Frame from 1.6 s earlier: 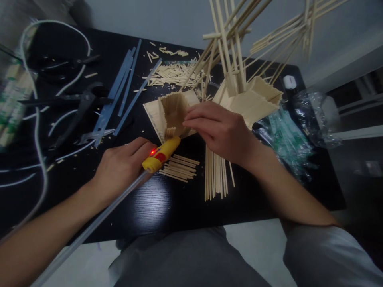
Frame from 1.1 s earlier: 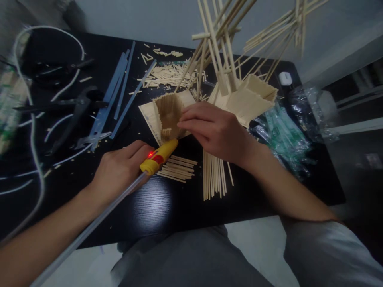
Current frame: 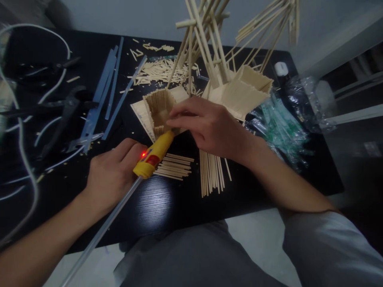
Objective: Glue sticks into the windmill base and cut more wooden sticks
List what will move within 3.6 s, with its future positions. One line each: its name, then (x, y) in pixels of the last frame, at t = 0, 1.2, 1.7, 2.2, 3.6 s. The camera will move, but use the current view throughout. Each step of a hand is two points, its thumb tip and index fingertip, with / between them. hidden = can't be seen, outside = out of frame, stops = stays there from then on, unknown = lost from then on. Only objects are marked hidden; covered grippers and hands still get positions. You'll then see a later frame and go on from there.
right hand: (189, 120)/(165, 127) (189, 120)/(170, 126) (188, 120)/(170, 127) (180, 120)/(172, 125) (183, 119)/(170, 125)

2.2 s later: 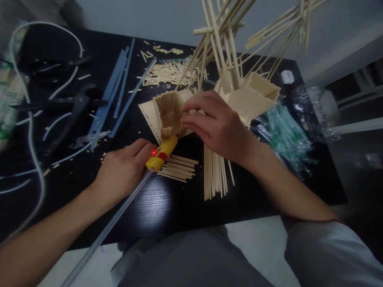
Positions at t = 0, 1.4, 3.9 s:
right hand: (190, 123)/(181, 127) (192, 121)/(178, 127) (193, 125)/(184, 109)

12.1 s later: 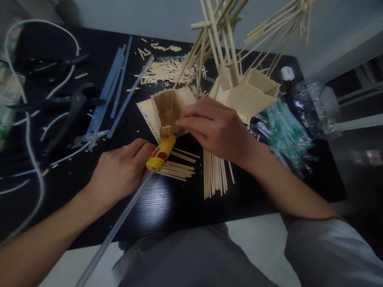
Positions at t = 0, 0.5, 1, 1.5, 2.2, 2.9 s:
left hand: (158, 160)/(152, 156) (155, 159)/(150, 156) (155, 159)/(150, 157) (151, 160)/(151, 152) (146, 156)/(151, 152) (150, 157)/(153, 149)

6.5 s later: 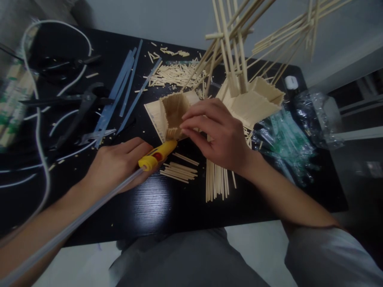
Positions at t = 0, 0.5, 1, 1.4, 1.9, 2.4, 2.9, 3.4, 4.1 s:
right hand: (187, 130)/(182, 131) (187, 130)/(182, 134) (187, 129)/(181, 134) (186, 129)/(179, 133) (192, 128)/(180, 132) (195, 128)/(181, 133) stops

